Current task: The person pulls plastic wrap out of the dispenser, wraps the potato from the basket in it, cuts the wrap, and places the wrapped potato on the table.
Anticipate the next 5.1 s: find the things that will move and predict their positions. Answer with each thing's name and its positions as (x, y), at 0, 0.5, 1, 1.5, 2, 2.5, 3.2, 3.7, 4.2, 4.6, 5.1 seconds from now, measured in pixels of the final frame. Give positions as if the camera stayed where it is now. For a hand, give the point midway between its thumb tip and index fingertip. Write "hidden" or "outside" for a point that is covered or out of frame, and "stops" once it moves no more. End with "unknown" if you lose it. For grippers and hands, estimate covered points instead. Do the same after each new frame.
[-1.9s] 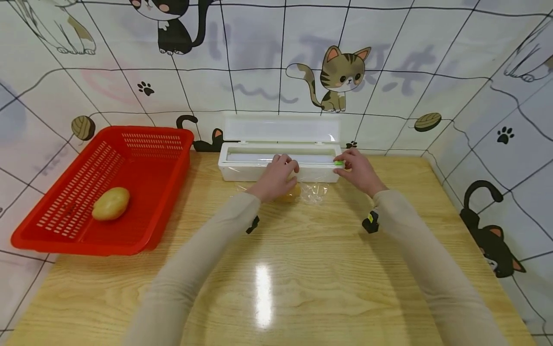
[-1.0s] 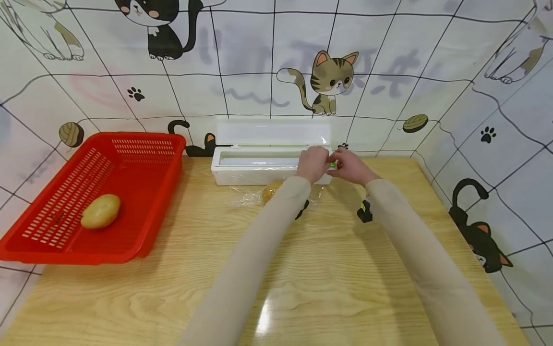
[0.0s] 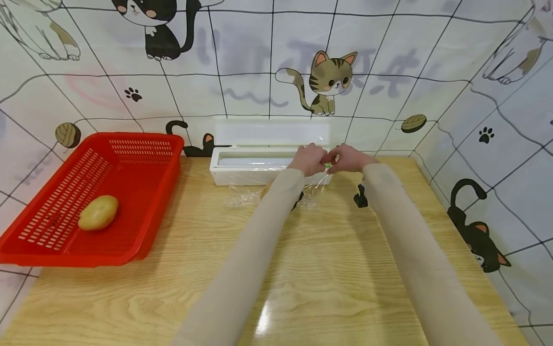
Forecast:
clear plastic wrap sheet: (262, 196) (262, 196) (262, 196) (262, 196) (262, 196) (262, 196) (262, 196) (262, 196) (262, 196) (262, 196) (276, 189)
green slide cutter: (328, 165) (328, 165) (322, 164) (296, 164) (240, 163) (215, 163) stops
left hand: (327, 167) (326, 166) (319, 165) (292, 165) (237, 164) (218, 165) (218, 166) (217, 165) (215, 165) (230, 169) (237, 171)

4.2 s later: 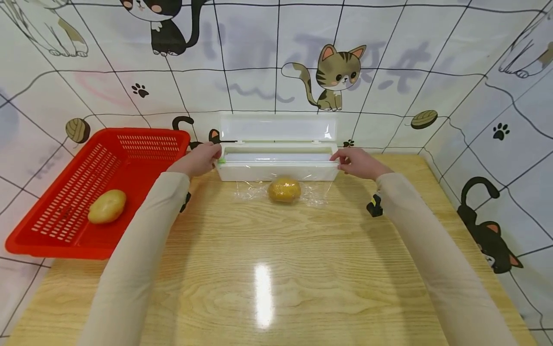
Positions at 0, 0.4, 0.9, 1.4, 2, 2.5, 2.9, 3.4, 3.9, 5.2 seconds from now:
left hand: (221, 161) (236, 165) (242, 168) (241, 168) (250, 182) (253, 194) (250, 189) (245, 192) (275, 183) (283, 190)
right hand: (338, 164) (337, 163) (334, 168) (335, 170) (330, 183) (319, 195) (320, 194) (324, 192) (294, 186) (295, 200)

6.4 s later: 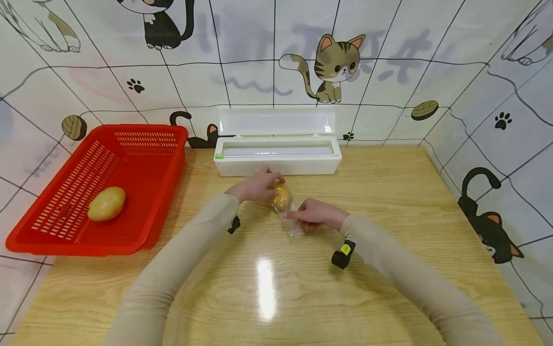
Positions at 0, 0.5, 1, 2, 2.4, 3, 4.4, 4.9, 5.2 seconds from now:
right hand: (296, 220) (292, 220) (292, 219) (298, 211) (291, 204) (279, 194) (292, 186) (289, 186) (287, 184)

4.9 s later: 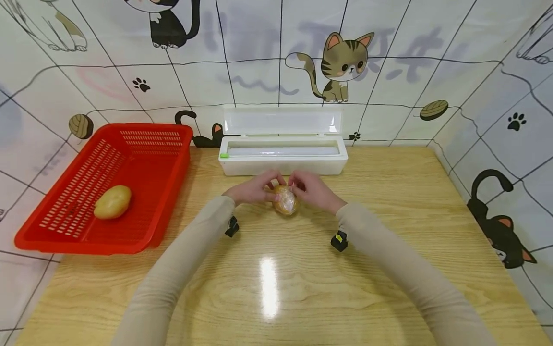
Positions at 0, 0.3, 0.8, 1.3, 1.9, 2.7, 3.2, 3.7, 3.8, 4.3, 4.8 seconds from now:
left hand: (286, 193) (286, 190) (282, 188) (277, 193) (275, 193) (278, 198) (274, 193) (280, 192) (280, 192) (281, 193) (279, 197)
right hand: (294, 186) (292, 185) (289, 186) (286, 186) (283, 186) (284, 189) (291, 188) (285, 195) stops

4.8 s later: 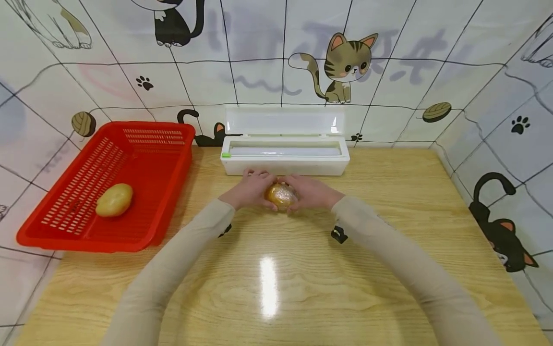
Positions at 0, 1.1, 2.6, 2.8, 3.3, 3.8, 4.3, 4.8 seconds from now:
left hand: (280, 197) (270, 200) (270, 208) (273, 202) (278, 204) (277, 202) (282, 204) (290, 200)
right hand: (284, 196) (294, 188) (285, 199) (286, 197) (289, 184) stops

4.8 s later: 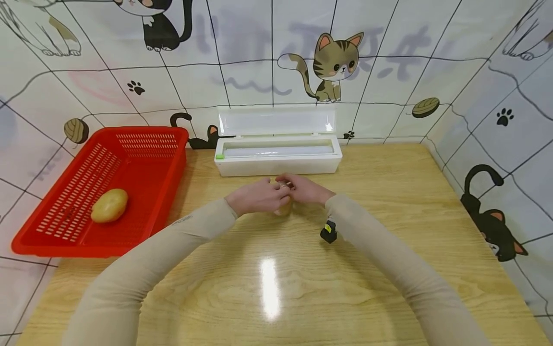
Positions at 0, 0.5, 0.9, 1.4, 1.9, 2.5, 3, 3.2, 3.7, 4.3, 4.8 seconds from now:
yellow potato: (281, 204) (283, 204) (284, 202) (282, 201) (282, 199) (284, 201) (285, 198) (280, 197) (270, 192) (277, 187) (276, 191)
clear plastic wrap sheet: (281, 203) (282, 205) (283, 203) (281, 197) (281, 196) (282, 198) (285, 195) (279, 193) (267, 189) (278, 186) (276, 190)
left hand: (284, 199) (287, 202) (295, 196) (288, 192) (279, 189) (281, 193) (286, 192) (284, 193) (272, 188) (278, 178) (281, 178)
right hand: (283, 186) (283, 188) (285, 185) (284, 187) (289, 187) (288, 185) (290, 187) (290, 193) (279, 197) (283, 184) (276, 185)

